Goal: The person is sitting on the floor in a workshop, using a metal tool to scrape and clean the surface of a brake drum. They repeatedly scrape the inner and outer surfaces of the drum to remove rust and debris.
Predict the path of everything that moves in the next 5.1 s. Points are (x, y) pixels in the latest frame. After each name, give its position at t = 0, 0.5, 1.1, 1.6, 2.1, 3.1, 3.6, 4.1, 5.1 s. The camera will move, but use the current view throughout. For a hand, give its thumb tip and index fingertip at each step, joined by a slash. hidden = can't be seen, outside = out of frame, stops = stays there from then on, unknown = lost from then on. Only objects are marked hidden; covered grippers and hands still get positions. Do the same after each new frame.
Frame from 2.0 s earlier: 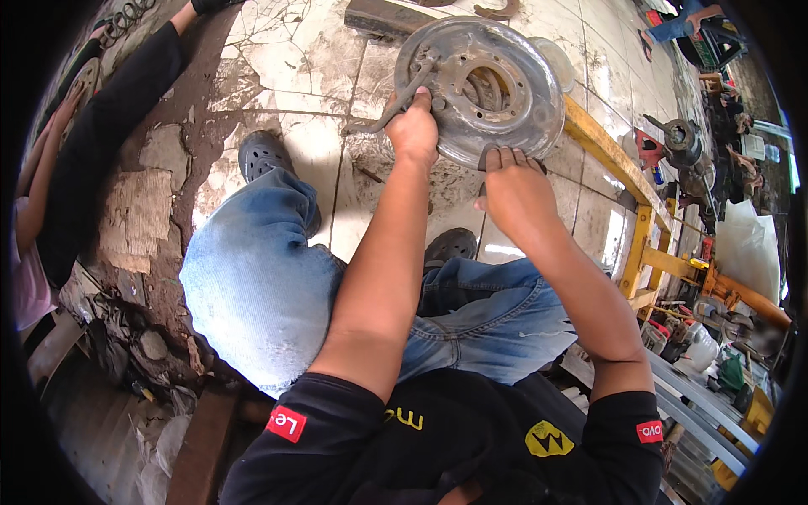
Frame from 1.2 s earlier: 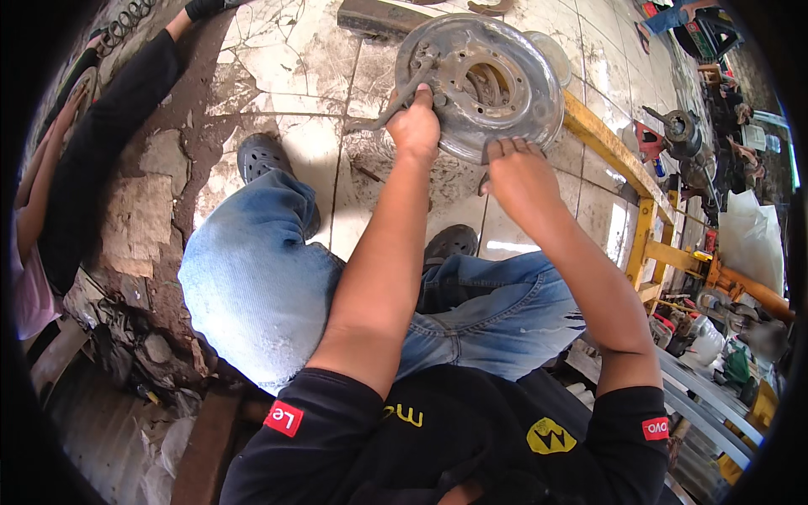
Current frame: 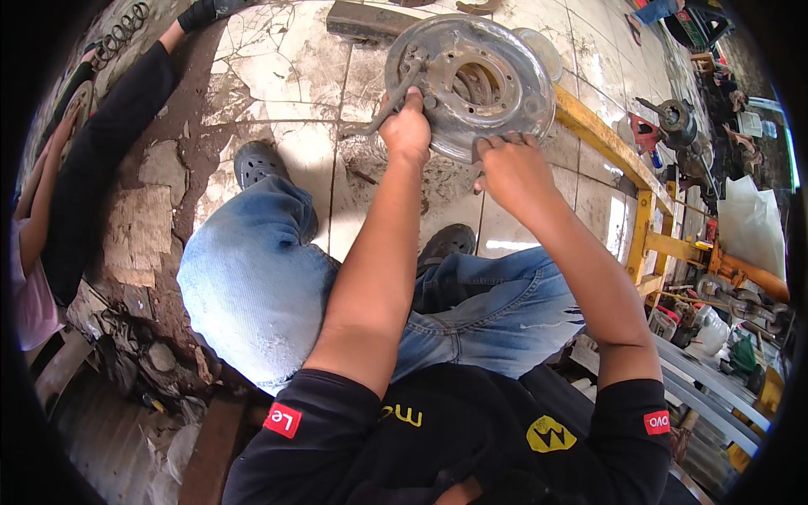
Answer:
dark piece of sandpaper: (481, 148) (495, 129) (469, 148) (473, 145) (479, 149) (493, 151) (483, 156) (464, 163) (464, 161)
left hand: (413, 86)/(410, 90) (413, 85)/(409, 91) (407, 79)/(389, 85) (401, 83)/(382, 98) (401, 87)/(384, 104) (398, 92)/(385, 102) (396, 94)/(383, 100) (395, 92)/(386, 106) (398, 95)/(390, 107)
right hand: (482, 182)/(491, 146) (513, 153)/(500, 134) (465, 179)/(476, 139) (458, 189)/(473, 143) (461, 191)/(483, 143) (467, 182)/(489, 150) (471, 182)/(488, 149) (459, 198)/(480, 151) (450, 184)/(471, 158)

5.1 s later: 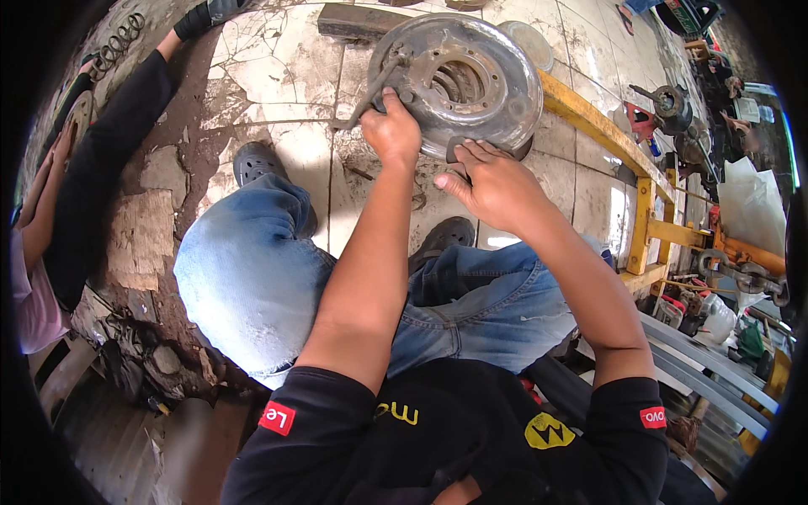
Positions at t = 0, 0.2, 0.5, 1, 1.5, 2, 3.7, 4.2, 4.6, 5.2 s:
round metal brake backing plate: (456, 85) (457, 83) (455, 84) (456, 86) (459, 86) (455, 88) (458, 78) (417, 80) stops
dark piece of sandpaper: (456, 149) (458, 150) (446, 154) (449, 149) (457, 143) (451, 149) (468, 136) (416, 142) stops
left hand: (388, 89)/(382, 102) (388, 87)/(382, 101) (388, 89)/(380, 101) (387, 91)/(379, 101) (388, 91)/(381, 103) (385, 93)/(381, 106) (403, 85)/(416, 79) (334, 75)/(340, 88) (354, 73)/(345, 94) (346, 75)/(335, 96)
right hand: (442, 172)/(463, 147) (438, 174)/(459, 149) (435, 175)/(454, 149) (439, 166)/(451, 153) (448, 161)/(457, 151) (445, 163)/(453, 154) (458, 153)/(464, 122) (415, 167)/(421, 141) (424, 155)/(429, 144) (421, 157)/(423, 150)

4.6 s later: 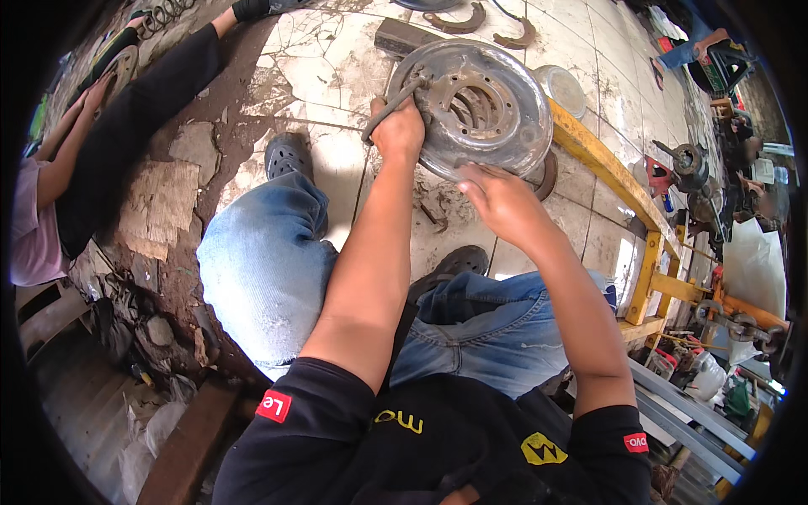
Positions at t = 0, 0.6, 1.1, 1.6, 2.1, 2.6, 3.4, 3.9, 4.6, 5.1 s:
round metal brake backing plate: (468, 110) (465, 111) (465, 110) (459, 108) stops
dark piece of sandpaper: (463, 172) (460, 170) (460, 164) (454, 163) (506, 168) (465, 177) (468, 166) (457, 167) (458, 174) (460, 166)
left hand: (409, 92)/(395, 109) (401, 92)/(385, 110) (398, 89)/(381, 107) (394, 94)/(373, 109) (393, 103)/(373, 115) (389, 104)/(372, 118) (395, 100)/(384, 117) (393, 101)/(383, 118) (388, 106)/(377, 121) (388, 106)/(379, 122)
right hand: (464, 182)/(469, 172) (460, 184)/(461, 177) (453, 174)/(454, 168) (434, 193)/(452, 163) (452, 184)/(465, 162) (456, 199)/(459, 173) (450, 192)/(460, 165) (444, 195)/(454, 169) (448, 195)/(453, 175) (439, 201)/(449, 172)

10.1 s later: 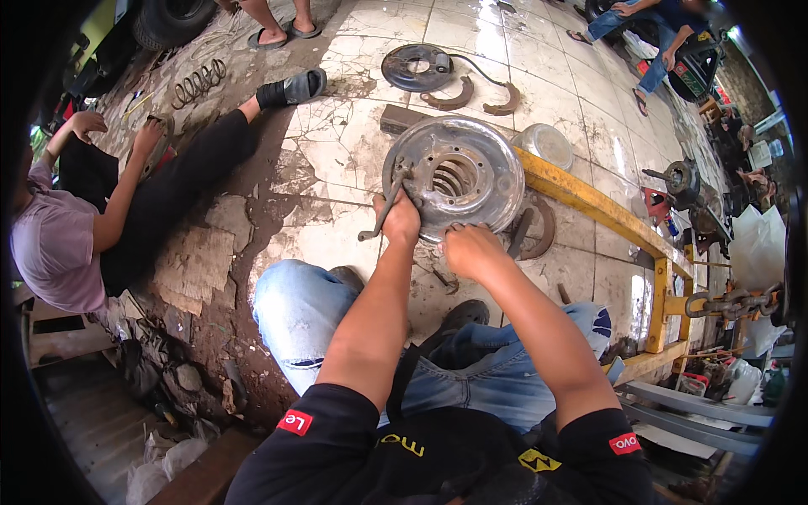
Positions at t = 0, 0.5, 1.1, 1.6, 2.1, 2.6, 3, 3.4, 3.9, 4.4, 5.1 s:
right hand: (443, 250)/(450, 247) (441, 251)/(447, 237) (443, 250)/(449, 236) (446, 252)/(451, 237) (445, 251)/(452, 234) (450, 248)/(458, 229) (442, 260)/(454, 233) (452, 264)/(457, 234) (466, 261)/(457, 230) (468, 254)/(453, 235) (461, 262)/(454, 235)

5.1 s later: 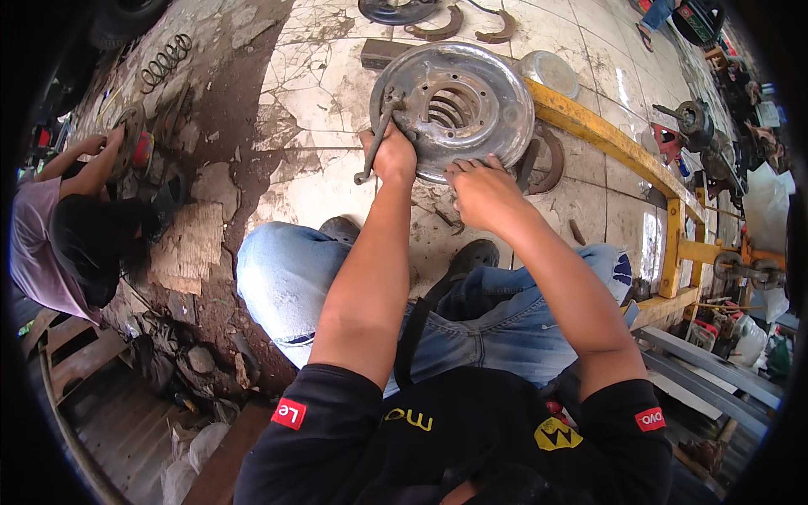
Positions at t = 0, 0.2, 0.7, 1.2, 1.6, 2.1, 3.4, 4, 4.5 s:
dark piece of sandpaper: (454, 168) (460, 163) (463, 170) (462, 170) (463, 171) (456, 169) (458, 172) (473, 160) (464, 171)
right hand: (465, 202)/(454, 172) (467, 198)/(457, 170) (474, 199)/(461, 171) (467, 198)/(462, 171) (464, 208)/(459, 172) (459, 209)/(455, 173) (465, 193)/(453, 170) (479, 182)/(472, 159) (466, 205)/(464, 170)

